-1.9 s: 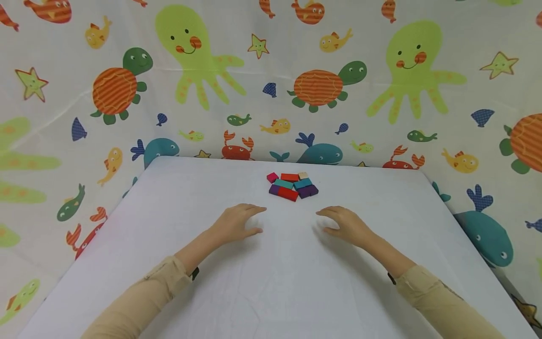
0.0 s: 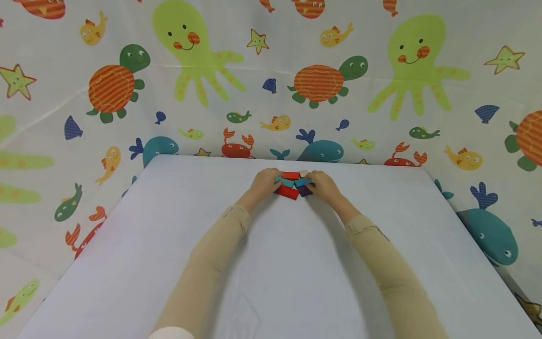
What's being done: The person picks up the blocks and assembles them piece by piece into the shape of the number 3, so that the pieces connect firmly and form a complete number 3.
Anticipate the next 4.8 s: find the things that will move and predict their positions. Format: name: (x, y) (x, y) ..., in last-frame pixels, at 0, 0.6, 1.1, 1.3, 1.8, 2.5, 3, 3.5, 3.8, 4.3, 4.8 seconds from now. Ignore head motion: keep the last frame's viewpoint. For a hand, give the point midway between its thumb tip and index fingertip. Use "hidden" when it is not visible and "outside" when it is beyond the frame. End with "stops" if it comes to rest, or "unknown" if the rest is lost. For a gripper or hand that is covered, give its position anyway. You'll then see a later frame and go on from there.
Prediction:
long teal block: (285, 182) (284, 182) (284, 182) (284, 182) (281, 180) (279, 178) (277, 182) (278, 185) (276, 189) (273, 204) (278, 216)
small blue block: (299, 183) (299, 183) (298, 183) (298, 182) (298, 182) (297, 182) (299, 181) (304, 183) (307, 187) (303, 207) (300, 217)
left hand: (279, 179) (278, 179) (278, 183) (277, 184) (275, 182) (274, 181) (272, 184) (273, 187) (271, 191) (269, 205) (272, 218)
right hand: (301, 183) (297, 180) (295, 182) (295, 182) (295, 184) (292, 185) (295, 182) (299, 185) (302, 190) (298, 208) (295, 218)

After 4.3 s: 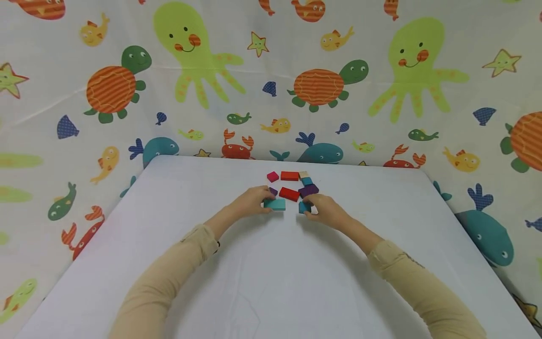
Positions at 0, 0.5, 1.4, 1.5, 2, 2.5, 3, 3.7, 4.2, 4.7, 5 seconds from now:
long teal block: (274, 204) (278, 216) stops
small blue block: (304, 207) (301, 217) (297, 219) stops
left hand: (270, 206) (273, 219) stops
right hand: (299, 209) (296, 220) (290, 222) (291, 222) (289, 221) (290, 222) (289, 222) (292, 205) (301, 184) (305, 180) (303, 180)

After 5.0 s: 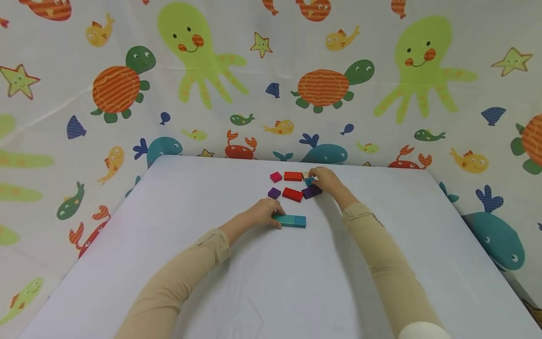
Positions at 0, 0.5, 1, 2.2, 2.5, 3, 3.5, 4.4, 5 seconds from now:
small blue block: (310, 181) (309, 182) (309, 182) (308, 181) (307, 190) (309, 200) (311, 206) (309, 210) (310, 210)
right hand: (307, 180) (305, 183) (305, 184) (303, 183) (302, 192) (304, 203) (307, 208) (304, 211) (303, 212)

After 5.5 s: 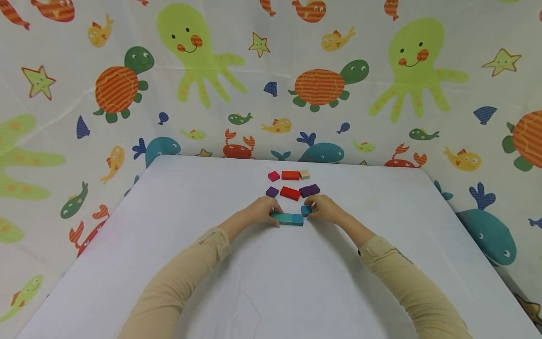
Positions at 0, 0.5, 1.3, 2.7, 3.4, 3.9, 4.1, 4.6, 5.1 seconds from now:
right hand: (300, 212) (301, 211) (304, 207) (314, 193) (314, 195) (316, 195) stops

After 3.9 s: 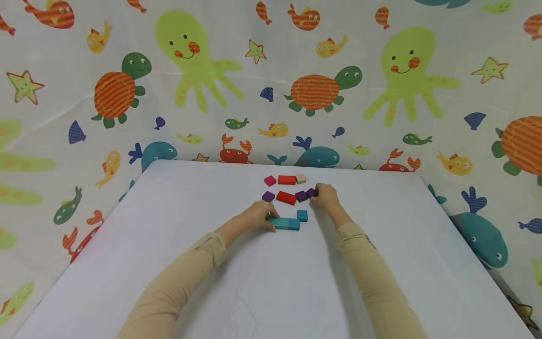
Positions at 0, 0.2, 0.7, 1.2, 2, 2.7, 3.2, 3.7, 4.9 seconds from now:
small purple block: (312, 193) (312, 193) (313, 193) (315, 191) (311, 202) (312, 217) (305, 225) (303, 228) (302, 229)
right hand: (310, 196) (310, 197) (312, 195) (313, 194) (310, 204) (310, 220) (304, 226) (302, 230) (300, 231)

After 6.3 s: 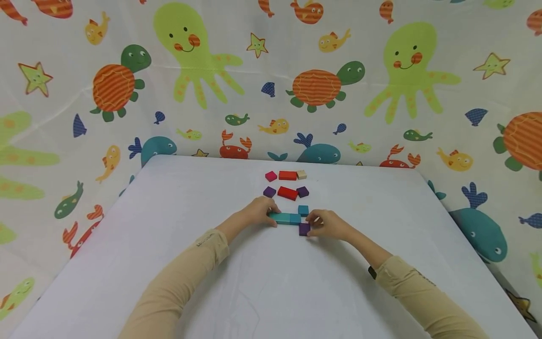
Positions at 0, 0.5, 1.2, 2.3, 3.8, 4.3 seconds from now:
right hand: (302, 229) (302, 221) (306, 207) (300, 192) (300, 194) (306, 189)

